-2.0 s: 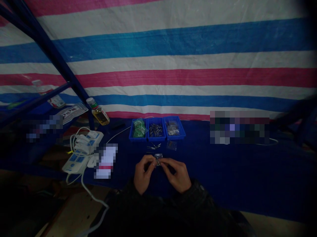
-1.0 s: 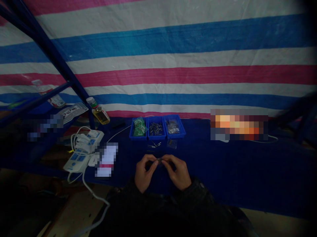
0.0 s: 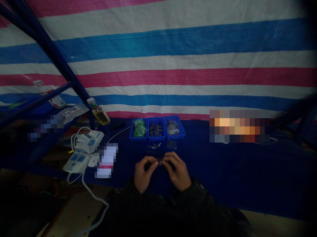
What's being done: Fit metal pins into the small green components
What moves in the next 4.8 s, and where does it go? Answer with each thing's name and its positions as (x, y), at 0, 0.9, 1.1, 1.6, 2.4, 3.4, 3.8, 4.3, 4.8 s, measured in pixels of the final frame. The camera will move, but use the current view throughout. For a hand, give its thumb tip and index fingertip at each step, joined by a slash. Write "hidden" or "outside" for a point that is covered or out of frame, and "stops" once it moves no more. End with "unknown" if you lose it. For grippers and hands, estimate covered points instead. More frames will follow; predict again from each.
small clear plastic bag: (172, 145) (172, 145) (172, 145) (171, 146) (169, 149) (160, 158) stops
right hand: (165, 161)/(163, 163) (175, 154)/(173, 146) (175, 153)/(170, 152) (174, 150)/(171, 151) (175, 151)/(171, 152) (165, 159)/(163, 162) (161, 162)/(161, 166) (160, 163)/(160, 165) (161, 163)/(160, 161)

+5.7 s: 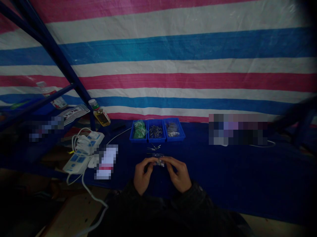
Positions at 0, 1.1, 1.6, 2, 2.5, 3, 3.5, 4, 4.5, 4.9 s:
small clear plastic bag: (159, 160) (158, 164) (163, 158) (172, 131) hidden hidden hidden hidden hidden hidden
thin metal pin: hidden hidden hidden hidden (152, 153) (151, 154) (156, 161) (157, 162) stops
left hand: (154, 163)/(158, 161) (152, 162)/(157, 161) (155, 162)/(156, 159) (155, 162)/(157, 162) (152, 161)/(154, 161) (150, 159)/(150, 156) (154, 162)/(155, 161) (156, 163)/(157, 165) (155, 162)/(157, 167) (155, 162)/(156, 170)
right hand: (166, 163)/(159, 161) (164, 164)/(159, 160) (168, 161)/(168, 158) (176, 140)/(175, 133) (154, 154)/(151, 154) (155, 153)/(153, 154) (160, 162)/(159, 164) (160, 162)/(159, 165) (160, 163)/(158, 166) (161, 162)/(160, 170)

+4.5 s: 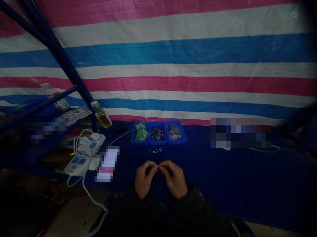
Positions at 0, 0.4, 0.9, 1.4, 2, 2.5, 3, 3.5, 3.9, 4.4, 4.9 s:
thin metal pin: (158, 166) (159, 167) (159, 166) (159, 166) (165, 137) hidden hidden hidden hidden hidden hidden
thin metal pin: hidden hidden hidden hidden hidden (160, 151) (161, 154) (158, 166) stops
left hand: (157, 166)/(159, 171) (157, 165)/(158, 173) (156, 164)/(157, 173) (155, 164)/(157, 172) (154, 163)/(156, 171) (155, 164)/(157, 172) (153, 163)/(153, 161) (158, 166)/(159, 167) stops
right hand: (161, 167)/(159, 170) (163, 166)/(162, 174) (164, 166)/(161, 169) (165, 166)/(162, 168) (170, 141)/(168, 140) (165, 153)/(161, 151) (165, 155)/(162, 156) (162, 167)/(159, 169) stops

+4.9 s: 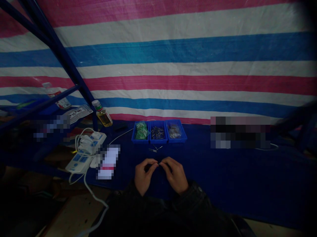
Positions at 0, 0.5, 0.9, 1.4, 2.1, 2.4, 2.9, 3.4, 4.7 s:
thin metal pin: (159, 163) (158, 164) (159, 162) (159, 163) (162, 137) hidden hidden hidden hidden
thin metal pin: (160, 147) (160, 147) (160, 147) (160, 147) (160, 147) (160, 147) (160, 149) (158, 163) (159, 163)
right hand: (162, 163)/(160, 167) (162, 163)/(161, 168) (163, 163)/(160, 165) (164, 162)/(162, 167) (165, 137)/(164, 134) (164, 149)/(160, 145) (165, 149)/(163, 151) (163, 164)/(159, 165) (163, 165)/(159, 167)

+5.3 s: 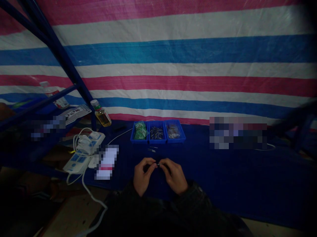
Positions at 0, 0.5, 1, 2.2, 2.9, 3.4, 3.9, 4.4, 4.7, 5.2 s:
thin metal pin: (158, 164) (158, 165) (158, 165) (159, 154) hidden hidden hidden hidden hidden hidden
thin metal pin: (153, 151) (153, 151) (153, 151) (153, 151) (153, 152) (155, 152) (157, 164) stops
left hand: (155, 164)/(155, 163) (155, 164)/(155, 162) (156, 164)/(156, 162) (152, 161)/(153, 160) (153, 161)/(153, 160) (150, 160)/(149, 157) (156, 163)/(156, 163) stops
right hand: (162, 165)/(159, 166) (162, 165)/(159, 165) (162, 164)/(161, 169) (166, 154)/(163, 156) (155, 152)/(155, 154) (160, 153)/(158, 156) (160, 165)/(157, 167) (160, 164)/(157, 167) (160, 164)/(158, 169) (160, 164)/(158, 170)

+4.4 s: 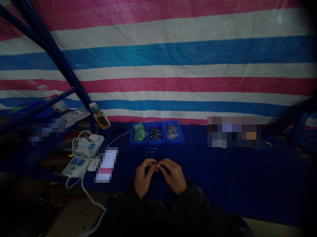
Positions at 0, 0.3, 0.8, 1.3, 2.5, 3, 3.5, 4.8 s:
thin metal pin: (157, 165) (157, 166) (156, 166) (157, 167) (157, 166) (156, 166) (158, 132) hidden
thin metal pin: (151, 152) (151, 152) (151, 152) (151, 152) (151, 152) (151, 152) (151, 152) (158, 166)
right hand: (159, 166)/(157, 168) (160, 165)/(158, 171) (160, 166)/(158, 171) (160, 166)/(158, 171) (160, 166)/(159, 170) (161, 165)/(160, 170) (163, 136)/(161, 133) (162, 166)/(157, 168)

